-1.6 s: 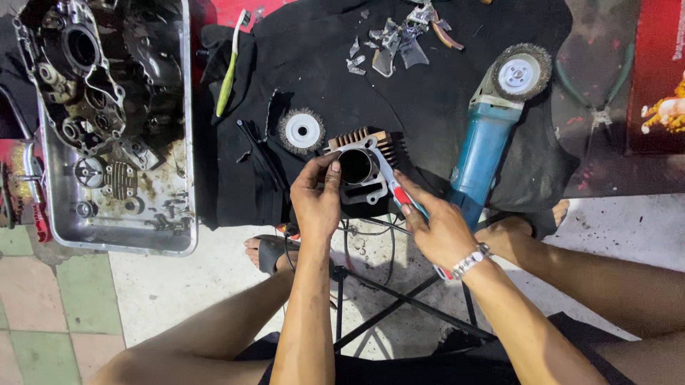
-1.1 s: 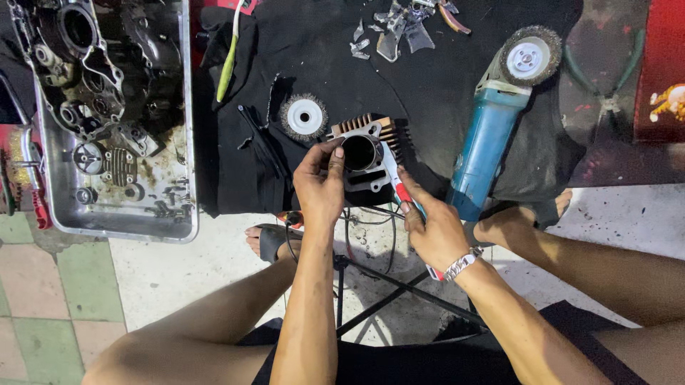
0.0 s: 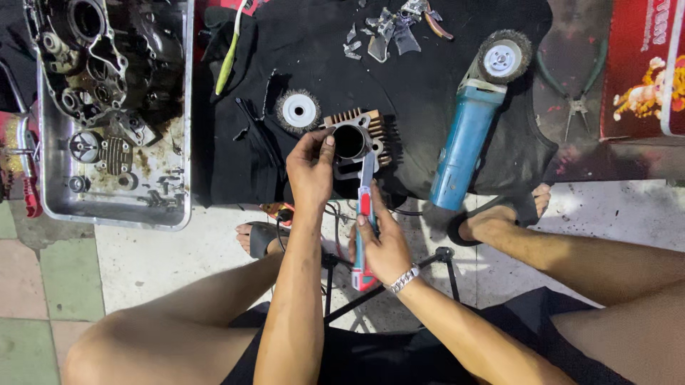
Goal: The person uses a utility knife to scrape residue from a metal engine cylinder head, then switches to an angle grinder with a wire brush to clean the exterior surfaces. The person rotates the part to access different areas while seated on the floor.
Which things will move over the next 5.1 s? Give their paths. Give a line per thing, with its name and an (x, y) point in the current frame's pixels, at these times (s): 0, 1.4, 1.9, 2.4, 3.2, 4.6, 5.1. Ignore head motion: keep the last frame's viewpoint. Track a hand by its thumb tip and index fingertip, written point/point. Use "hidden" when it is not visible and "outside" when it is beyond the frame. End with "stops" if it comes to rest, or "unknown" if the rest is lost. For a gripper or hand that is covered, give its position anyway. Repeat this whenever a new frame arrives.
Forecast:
red and teal utility knife: (364, 217) (409, 205) (399, 199) (391, 204) (425, 191) (383, 208) (386, 213)
left hand: (331, 139)/(333, 134) (353, 153)/(329, 119) (360, 153)/(338, 121) (360, 153)/(337, 122) (369, 151)/(330, 124) (362, 169)/(350, 134) (361, 170)/(346, 135)
right hand: (356, 220)/(372, 182) (402, 204)/(410, 167) (395, 201)/(397, 163) (384, 203)/(392, 168) (417, 192)/(435, 160) (378, 210)/(387, 173) (379, 217)/(391, 181)

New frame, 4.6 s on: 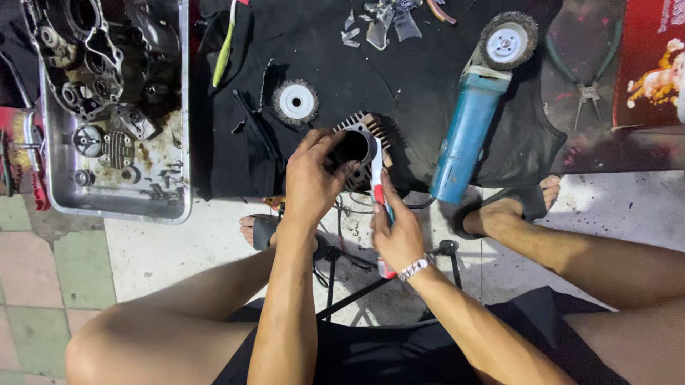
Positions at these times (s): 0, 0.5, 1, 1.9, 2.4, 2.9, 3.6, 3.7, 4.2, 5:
red and teal utility knife: (380, 205) (383, 210) (399, 210) (412, 190) (419, 190) (416, 192) (418, 189) stops
left hand: (357, 165)/(344, 130) (357, 167)/(341, 131) (345, 163)/(324, 142) (378, 172)/(387, 184) (385, 165)/(391, 177) (382, 166)/(389, 181) (383, 165)/(387, 177) (385, 165)/(388, 175) (391, 159)/(391, 171) (384, 163)/(388, 178)
right hand: (375, 208)/(384, 169) (376, 215)/(389, 178) (396, 216)/(412, 186) (406, 207)/(392, 176) (409, 205)/(400, 173) (406, 207)/(397, 176) (406, 203)/(398, 171) (410, 202)/(402, 170) (413, 202)/(404, 168) (409, 203)/(397, 172)

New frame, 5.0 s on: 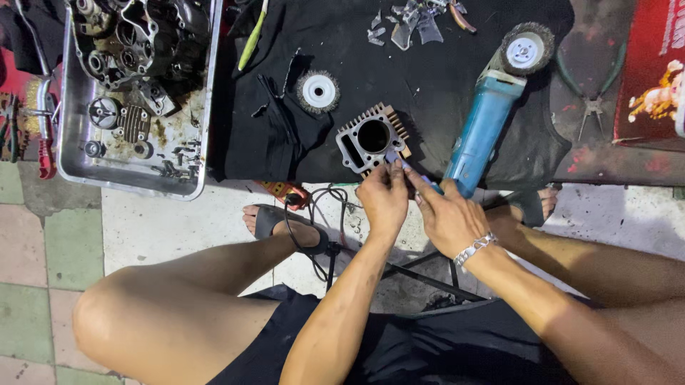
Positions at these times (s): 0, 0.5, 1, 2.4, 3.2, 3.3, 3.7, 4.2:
red and teal utility knife: (430, 186) (430, 185) (431, 186) (437, 172) stops
left hand: (397, 161)/(399, 175) (397, 159)/(399, 172) (400, 157)/(398, 168) (402, 143)/(402, 157) stops
right hand: (419, 199)/(409, 169) (420, 200)/(408, 170) (419, 200)/(409, 169) (423, 188)/(414, 154) stops

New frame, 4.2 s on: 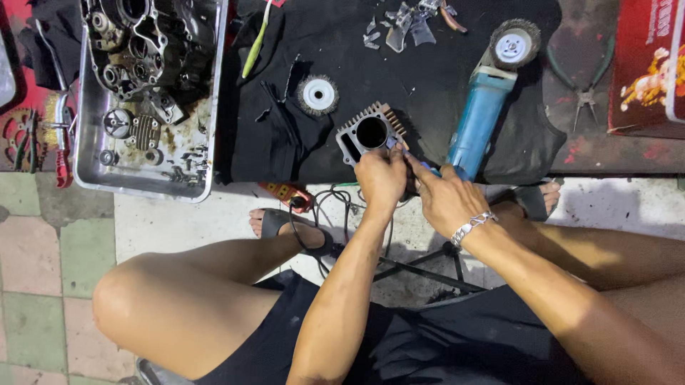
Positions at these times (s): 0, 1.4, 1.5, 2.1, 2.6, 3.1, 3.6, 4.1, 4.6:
red and teal utility knife: (432, 171) (404, 185) (403, 186) (397, 187) (388, 186) (365, 185) (346, 183) (333, 170) (332, 162)
left hand: (398, 142)/(395, 156) (405, 180)/(406, 201) (404, 182)/(407, 199) (399, 182)/(403, 201) (392, 181)/(392, 199) (369, 184)/(359, 196) (351, 186)/(338, 190) (335, 173)/(324, 173) (333, 164)/(325, 164)
right hand: (419, 183)/(409, 153) (406, 142)/(411, 148) (405, 144)/(409, 151) (397, 144)/(403, 154) (394, 144)/(400, 155) (385, 149)/(394, 166) (373, 155)/(376, 175) (364, 149)/(359, 168) (368, 148)/(359, 165)

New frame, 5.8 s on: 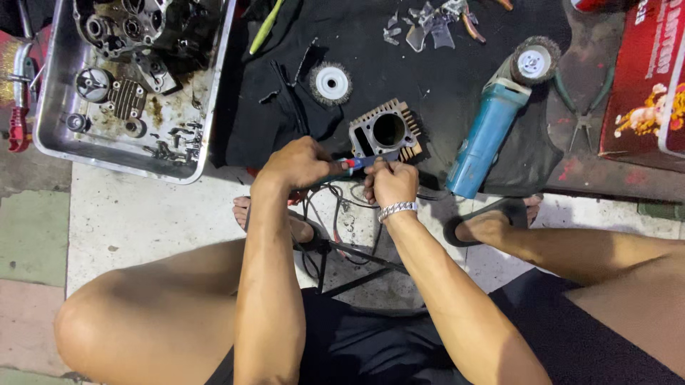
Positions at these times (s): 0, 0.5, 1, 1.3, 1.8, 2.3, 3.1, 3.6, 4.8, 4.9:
red and teal utility knife: (337, 167) (336, 166) (333, 175) (375, 199) (410, 206) (416, 201) (413, 205) (416, 204) (425, 193) (425, 193)
left hand: (344, 170)/(329, 165) (341, 171)/(327, 166) (342, 184)/(325, 184) (381, 206)/(377, 196) (382, 174)/(382, 189) (389, 172)/(386, 187) (388, 177)/(385, 191) (391, 173)/(388, 180) stops
right hand: (378, 156)/(368, 171) (376, 157)/(364, 172) (369, 166)/(356, 182) (381, 192)/(382, 165) (412, 215)/(402, 184) (407, 216)/(400, 186) (402, 219)/(397, 188) (405, 220)/(402, 184) (416, 211)/(405, 179) (417, 209)/(405, 180)

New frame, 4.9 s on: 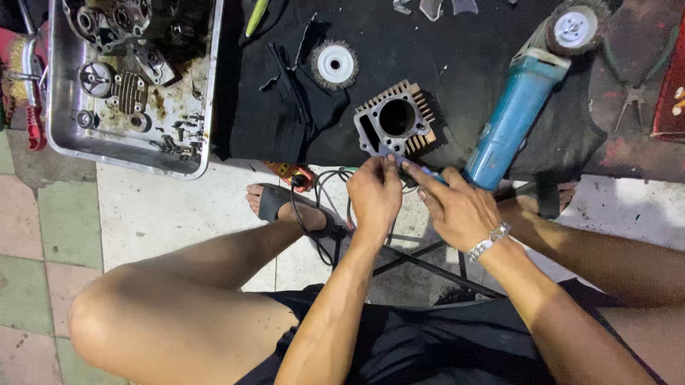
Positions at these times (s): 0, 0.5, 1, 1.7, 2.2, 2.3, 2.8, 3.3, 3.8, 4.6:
red and teal utility knife: (433, 178) (434, 170) (440, 159) (445, 149) (444, 149) (443, 152) (440, 150) (446, 145) (438, 157) (435, 163)
left hand: (391, 154)/(391, 169) (393, 144)/(389, 155) (396, 143)/(395, 152) (395, 142)/(397, 155) (394, 137)/(392, 147) (394, 137)/(391, 150) (391, 139)/(390, 148) (393, 131)/(394, 146) (389, 146)/(391, 163) (391, 148)/(387, 161)
right hand: (424, 196)/(410, 164) (422, 189)/(410, 157) (429, 179)/(416, 144) (445, 174)/(416, 146) (434, 168)/(412, 135) (442, 178)/(413, 142) (430, 173)/(410, 140) (439, 164)/(416, 135) (430, 177)/(408, 146) (428, 180)/(410, 147)

